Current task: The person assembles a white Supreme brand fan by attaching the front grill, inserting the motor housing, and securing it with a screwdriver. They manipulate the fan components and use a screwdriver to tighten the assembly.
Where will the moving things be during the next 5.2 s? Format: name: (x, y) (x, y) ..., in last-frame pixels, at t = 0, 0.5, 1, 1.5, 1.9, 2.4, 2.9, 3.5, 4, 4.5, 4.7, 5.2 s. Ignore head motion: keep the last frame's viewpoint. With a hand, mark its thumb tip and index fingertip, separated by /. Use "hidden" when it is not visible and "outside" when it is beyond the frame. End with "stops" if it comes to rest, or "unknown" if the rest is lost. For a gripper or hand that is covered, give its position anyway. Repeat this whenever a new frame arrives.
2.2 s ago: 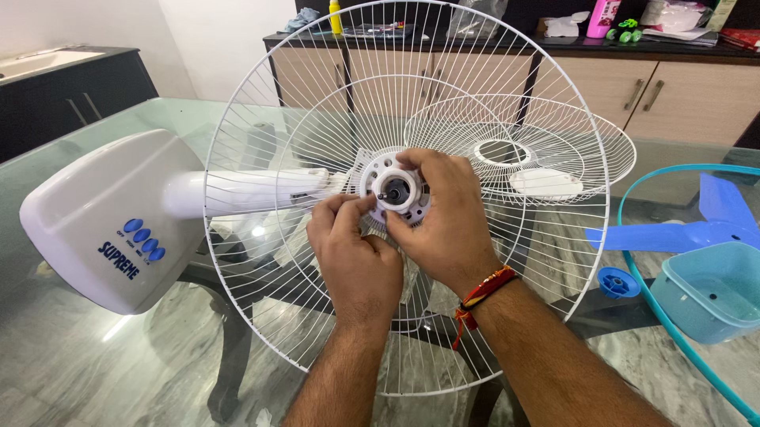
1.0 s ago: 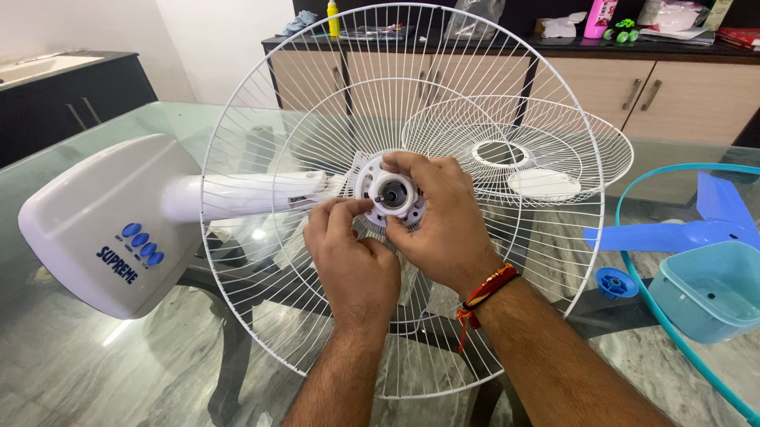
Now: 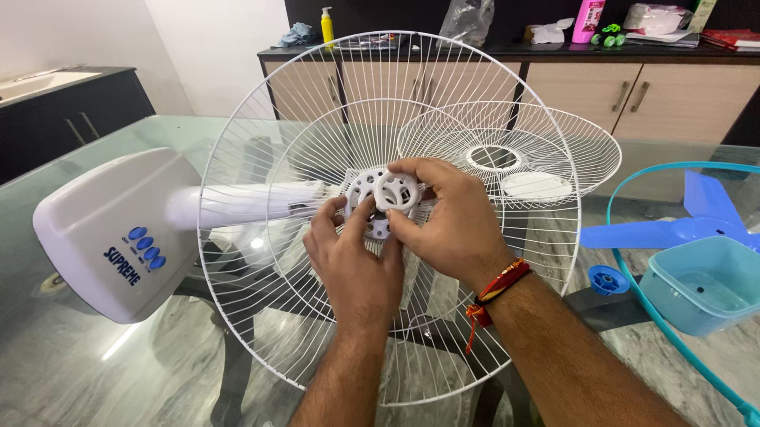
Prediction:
white plastic lock nut ring: (397, 192) (397, 198) (451, 209) (633, 217) (743, 265) (731, 289) (737, 293) (639, 261) (516, 256) stops
white rear wire grill with perforated hub: (382, 204) (378, 204) (377, 204) (362, 215) (365, 218) (377, 218) (377, 218) (377, 218) (367, 224) stops
left hand: (395, 237)/(369, 206) (378, 227)/(371, 215) (396, 235)/(384, 207) (420, 247)/(402, 210) (470, 232)/(458, 193) (479, 288)/(483, 245) (473, 280)/(477, 245) (434, 266)/(435, 235) (419, 281)/(425, 240) (383, 265)/(379, 229) (380, 263)/(368, 227) (381, 269)/(349, 227)
right hand: (391, 216)/(392, 172) (388, 222)/(398, 174) (442, 235)/(455, 181) (631, 237)/(641, 196) (732, 276)/(736, 246) (726, 306)/(722, 275) (731, 315)/(724, 278) (643, 283)/(638, 247) (526, 267)/(525, 237) (555, 253)/(555, 237) (510, 263)/(504, 246) (517, 274)/(510, 247)

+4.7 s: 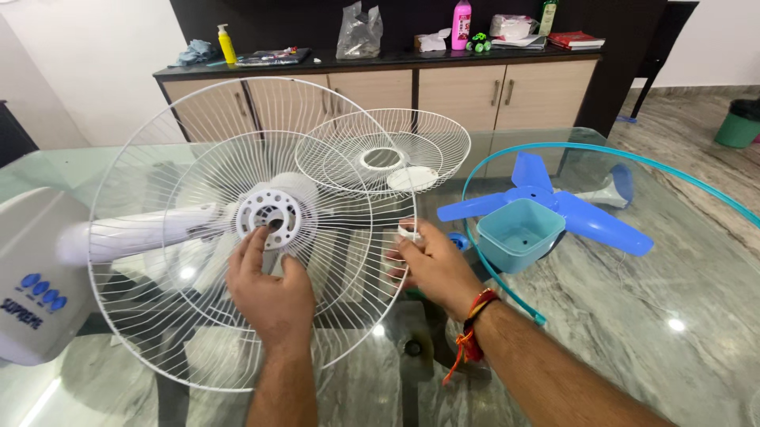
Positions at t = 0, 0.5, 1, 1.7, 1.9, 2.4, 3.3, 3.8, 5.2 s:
white rear wire grill with perforated hub: (268, 219) (270, 222) (273, 220) (264, 229) (261, 238) (257, 232) (264, 252) (320, 184) (381, 154)
white Supreme fan body with motor: (119, 240) (119, 240) (119, 240) (119, 240) (119, 240) (119, 240) (119, 240) (119, 240) (136, 241)
left hand: (284, 258)/(269, 228) (288, 264)/(252, 231) (275, 252)/(253, 227) (117, 300)/(55, 293) (130, 314)/(143, 305) (124, 322)/(135, 306) (114, 323)/(131, 302) (136, 200)/(175, 206) (268, 237)/(248, 203)
right hand: (396, 238)/(395, 225) (405, 247)/(400, 225) (412, 211)/(406, 189) (393, 194)/(391, 179) (408, 162)/(376, 184) (409, 182)/(345, 196) (385, 229)/(377, 223) (448, 176)/(428, 188) (421, 169)/(429, 180)

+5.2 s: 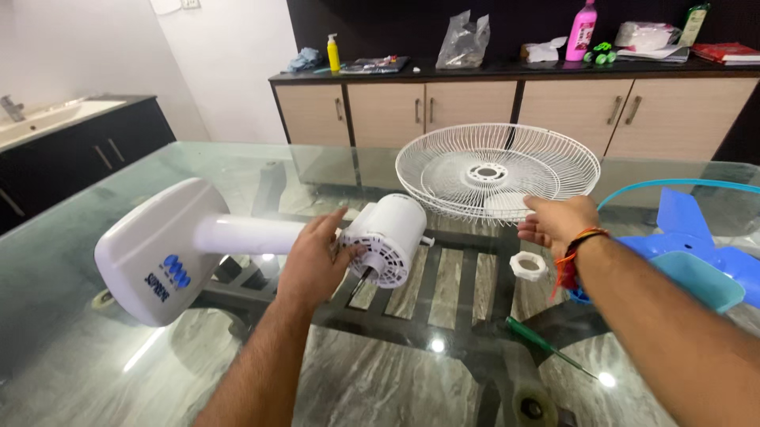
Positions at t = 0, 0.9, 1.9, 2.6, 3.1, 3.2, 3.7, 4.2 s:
white Supreme fan body with motor: (243, 235) (234, 252) (233, 277) stops
left hand: (359, 250)/(345, 213) (350, 273)/(350, 239) (368, 287)/(356, 266) (364, 280)/(356, 265) stops
right hand: (525, 198)/(531, 211) (402, 280)/(408, 238) (420, 311)/(431, 295) (372, 289)/(372, 271) stops

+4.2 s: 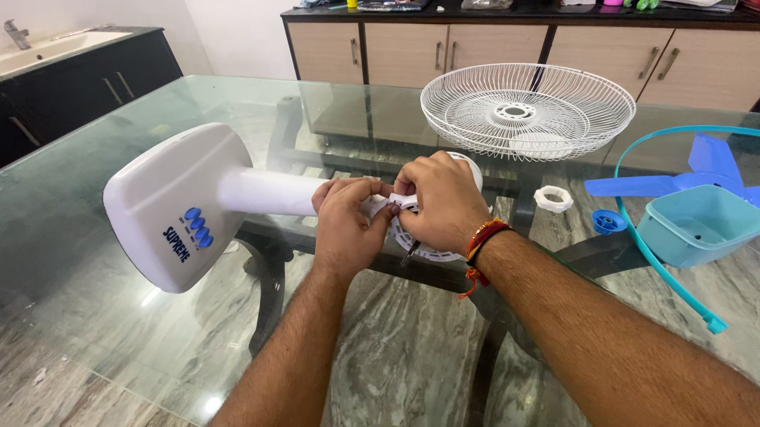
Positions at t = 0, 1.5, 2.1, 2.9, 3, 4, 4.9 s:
left hand: (393, 210)/(388, 193) (404, 227)/(404, 221) (407, 219)/(403, 218) (408, 214)/(401, 215) (409, 214)/(402, 215) (401, 200)/(401, 218) (431, 194)/(415, 218)
right hand: (401, 214)/(404, 199) (418, 215)/(407, 191) (406, 206)/(409, 193) (408, 204)/(412, 190) (408, 205)/(414, 191) (447, 218)/(469, 198) (441, 216)/(449, 194)

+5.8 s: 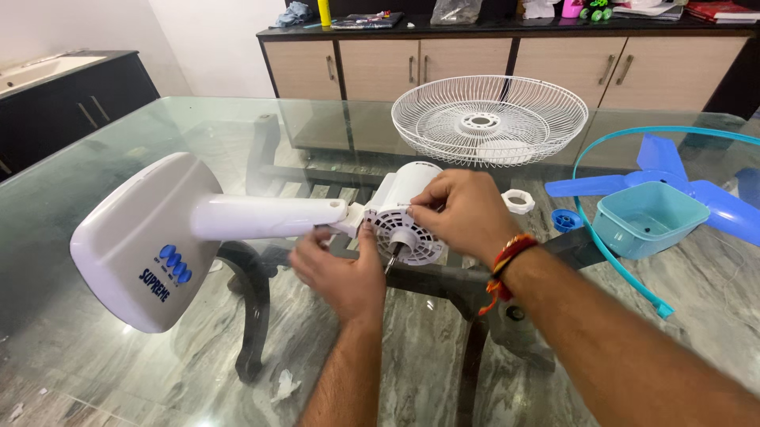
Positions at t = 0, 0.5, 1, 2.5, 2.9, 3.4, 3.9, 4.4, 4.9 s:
green-handled screwdriver: hidden hidden hidden (506, 201) (466, 207) (456, 236) (456, 246) stops
left hand: (366, 224)/(330, 230) (405, 213)/(413, 194) (404, 213)/(407, 196) (392, 224)/(405, 197) (404, 221)/(408, 200) (403, 217)/(412, 200) stops
right hand: (413, 210)/(419, 201) (427, 215)/(421, 207) (429, 218)/(418, 207) (494, 219)/(497, 177) (453, 200)/(474, 186) (439, 226)/(467, 226) (443, 238)/(458, 227) (449, 239)/(438, 229) (451, 244)/(442, 232)

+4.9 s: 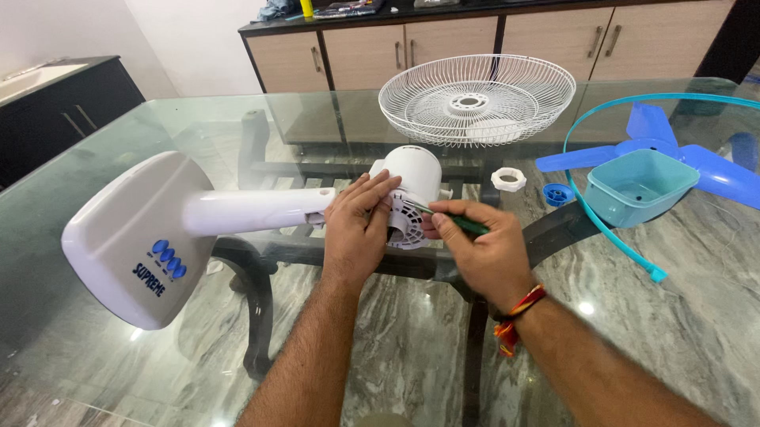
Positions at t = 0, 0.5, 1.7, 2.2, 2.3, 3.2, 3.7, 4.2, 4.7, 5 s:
green-handled screwdriver: (442, 216) (429, 228) (437, 216) (437, 219) (438, 220) (438, 220) (439, 221) (446, 227) (460, 223) (462, 227)
left hand: (386, 197)/(396, 181) (386, 197)/(395, 183) (383, 198)/(390, 183) (386, 211)/(387, 189) (387, 211)/(387, 191) (386, 213)/(389, 192) (387, 215)/(387, 191) (387, 216)/(387, 188) (399, 213)/(399, 183) (400, 209)/(394, 179)
right hand: (437, 220)/(427, 209) (419, 229)/(415, 214) (433, 218)/(419, 207) (433, 222)/(419, 211) (432, 222)/(419, 211) (433, 225)/(419, 213) (435, 222)/(423, 212) (443, 230)/(430, 219) (456, 226)/(451, 216) (460, 228)/(460, 223)

